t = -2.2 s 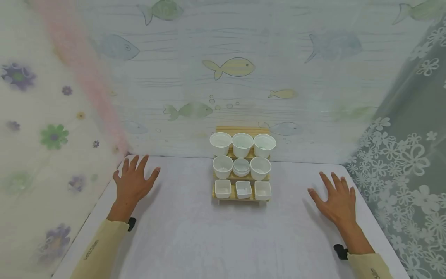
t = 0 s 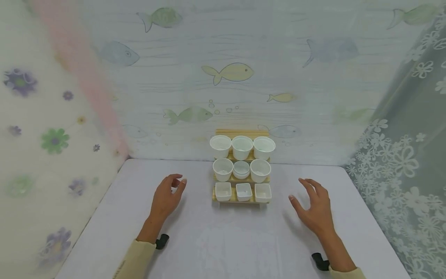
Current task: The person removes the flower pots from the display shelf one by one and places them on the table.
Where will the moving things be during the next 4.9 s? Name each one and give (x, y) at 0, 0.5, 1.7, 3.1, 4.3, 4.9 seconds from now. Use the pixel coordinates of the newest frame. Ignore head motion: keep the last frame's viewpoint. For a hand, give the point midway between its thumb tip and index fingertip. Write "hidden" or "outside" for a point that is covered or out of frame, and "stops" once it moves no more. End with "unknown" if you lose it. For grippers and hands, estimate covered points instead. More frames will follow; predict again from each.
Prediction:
left hand: (182, 178) (191, 181) (208, 183) (211, 184) stops
right hand: (293, 189) (287, 190) (274, 188) (260, 190) (260, 190) (256, 190)

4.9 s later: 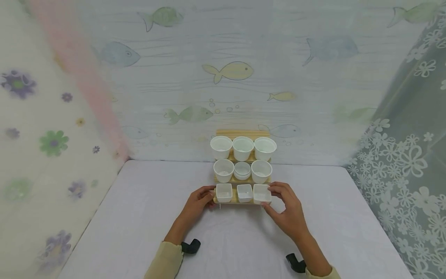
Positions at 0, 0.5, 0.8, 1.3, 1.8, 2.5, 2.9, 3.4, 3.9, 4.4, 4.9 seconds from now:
white square flower pot: (262, 194) (260, 195) (258, 196) (250, 198) (242, 202) (229, 206) (225, 209) (220, 205) (219, 204) (218, 201) (218, 199)
left hand: (214, 190) (214, 190) (213, 190) (213, 188) (213, 187) (213, 183) (213, 183) (212, 180) stops
right hand: (262, 196) (261, 196) (259, 197) (249, 199) (242, 203) (228, 207) (225, 210) (221, 205) (220, 203) stops

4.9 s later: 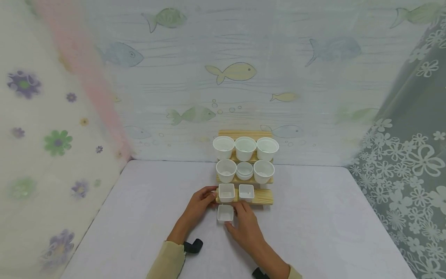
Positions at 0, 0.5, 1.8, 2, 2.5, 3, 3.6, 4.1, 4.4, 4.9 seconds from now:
right hand: (226, 215) (228, 217) (248, 200) (248, 199) (247, 197) (245, 194) (244, 193) (244, 193) (245, 194) (246, 199)

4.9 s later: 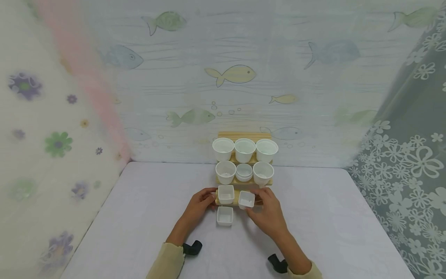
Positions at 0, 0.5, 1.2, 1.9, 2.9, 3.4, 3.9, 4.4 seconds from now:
small white square flower pot: (247, 199) (248, 203) (248, 208) (247, 213) (247, 220) (249, 226) (253, 232) (257, 240)
right hand: (246, 200) (248, 203) (248, 209) (247, 215) (246, 222) (248, 226) (253, 230) (254, 227)

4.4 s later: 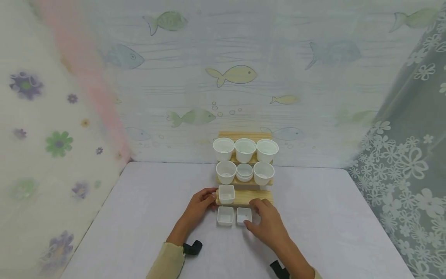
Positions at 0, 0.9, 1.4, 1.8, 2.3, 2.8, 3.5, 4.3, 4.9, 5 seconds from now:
white square flower pot: (226, 194) (226, 194) (226, 194) (226, 194) (227, 198) (226, 193) (227, 192) (232, 195) (238, 196) (240, 196)
right hand: (245, 213) (242, 209) (236, 205) (232, 204) (227, 201) (225, 193) (226, 194) (230, 198) (236, 199) (237, 199)

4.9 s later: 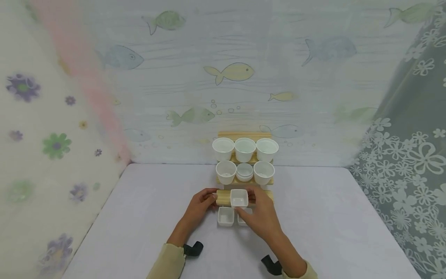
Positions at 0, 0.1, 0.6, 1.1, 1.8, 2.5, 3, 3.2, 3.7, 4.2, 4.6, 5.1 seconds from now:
white square flower pot: (239, 198) (240, 198) (243, 199) (248, 201) (255, 204) (263, 209) (265, 213) (265, 214) (266, 217) stops
right hand: (237, 200) (238, 201) (242, 201) (246, 201) (253, 205) (262, 210) (264, 214) stops

